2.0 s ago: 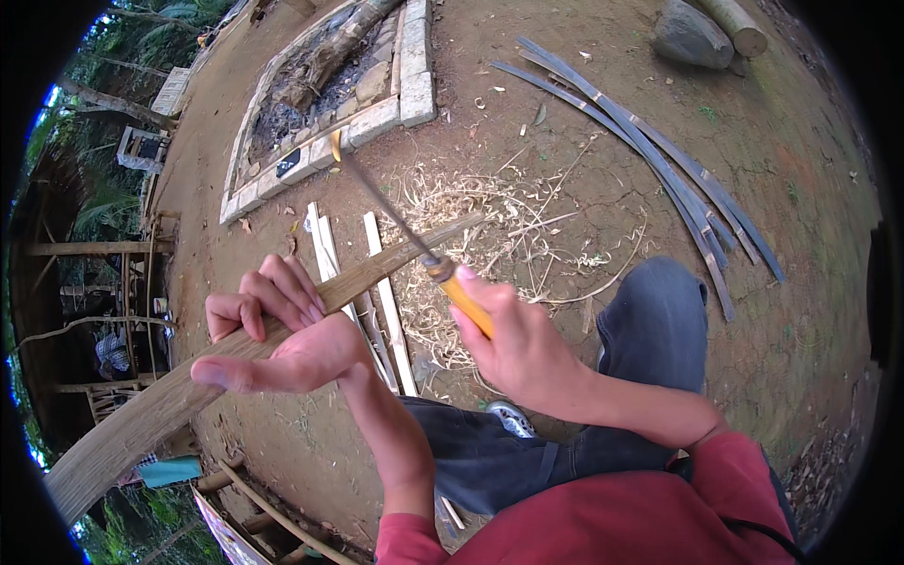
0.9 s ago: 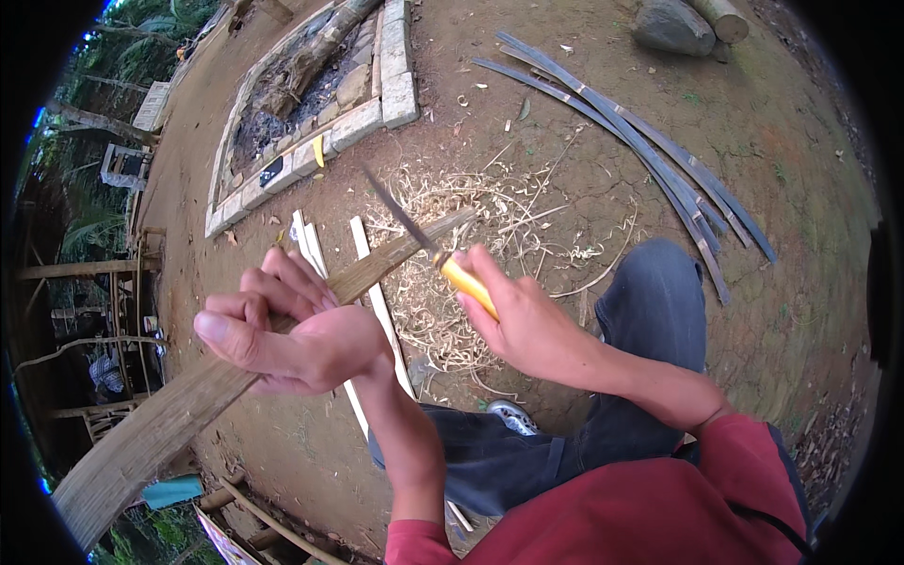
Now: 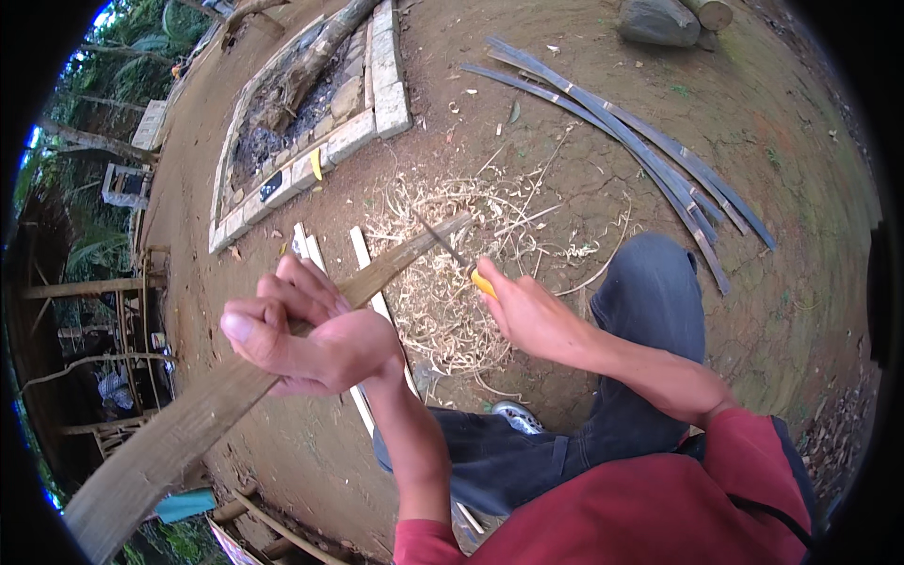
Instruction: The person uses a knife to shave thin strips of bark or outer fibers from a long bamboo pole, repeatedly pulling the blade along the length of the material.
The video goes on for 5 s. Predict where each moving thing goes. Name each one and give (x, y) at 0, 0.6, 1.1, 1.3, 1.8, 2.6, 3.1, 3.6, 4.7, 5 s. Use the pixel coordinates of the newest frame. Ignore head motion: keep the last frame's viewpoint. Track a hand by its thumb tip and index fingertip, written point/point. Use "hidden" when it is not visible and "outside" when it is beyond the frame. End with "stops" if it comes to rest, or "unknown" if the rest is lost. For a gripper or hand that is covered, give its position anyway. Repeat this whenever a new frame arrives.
long bamboo strip: (311, 318) (315, 314) (313, 319) (314, 322) (304, 316) (293, 316) (292, 322) stops
knife with yellow handle: (460, 263) (450, 250) (450, 205) (437, 246) (449, 268) (419, 231) (437, 262) (450, 246) (432, 225) (429, 260)
left hand: (229, 323)/(284, 333) (233, 310)/(291, 332) (229, 306)/(287, 331) (235, 309)/(291, 334) (228, 302)/(281, 326) (211, 296)/(266, 326) (221, 307)/(276, 332) (218, 300)/(273, 329) (218, 306)/(264, 331) (211, 325)/(262, 335)
right hand: (482, 295)/(476, 269) (477, 296)/(472, 266) (474, 285)/(478, 241) (475, 303)/(473, 258) (477, 302)/(474, 272) (463, 292)/(460, 252) (477, 301)/(479, 275) (464, 294)/(477, 271) (475, 272)/(478, 245) (467, 287)/(460, 247)

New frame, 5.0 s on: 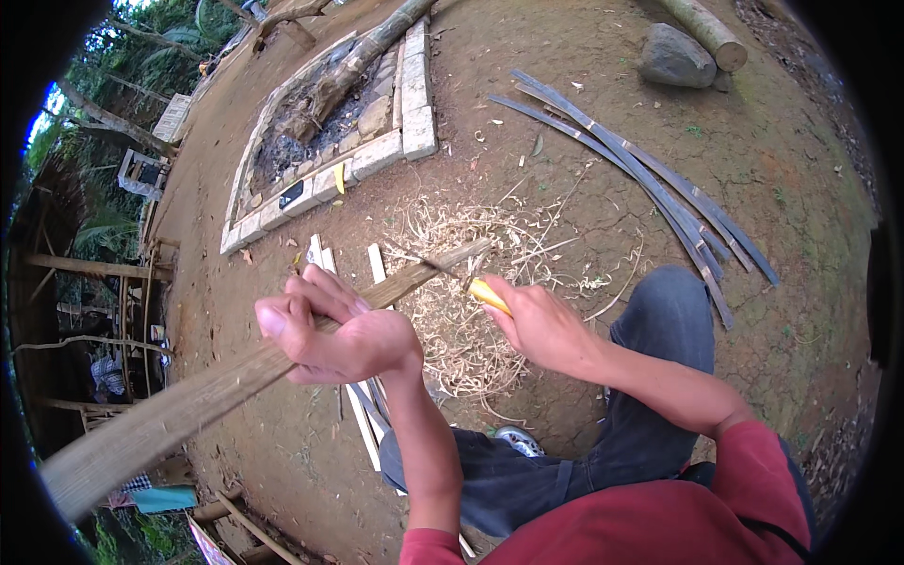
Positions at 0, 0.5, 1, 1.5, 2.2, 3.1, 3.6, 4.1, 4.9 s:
long bamboo strip: (331, 321) (328, 320) (325, 320) (332, 320) (323, 309) (314, 313) (311, 323) (317, 332) (292, 359)
knife with yellow handle: (458, 278) (443, 254) (447, 263) (466, 279) (491, 282) (507, 240) (508, 249) (525, 217) (419, 320)
left hand: (253, 311)/(302, 329) (259, 398)/(314, 320) (247, 383)/(310, 317) (251, 394)/(308, 320) (234, 373)/(297, 313) (185, 383)/(223, 354) (198, 394)/(227, 366) (191, 408)/(219, 382) (198, 436)/(241, 371)
right hand: (491, 306)/(487, 269) (481, 297)/(475, 248) (492, 303)/(483, 279) (495, 306)/(492, 282) (516, 312)/(525, 301) (535, 283)/(542, 269) (531, 281)/(536, 267) (545, 250)/(551, 237) (449, 350)/(436, 319)

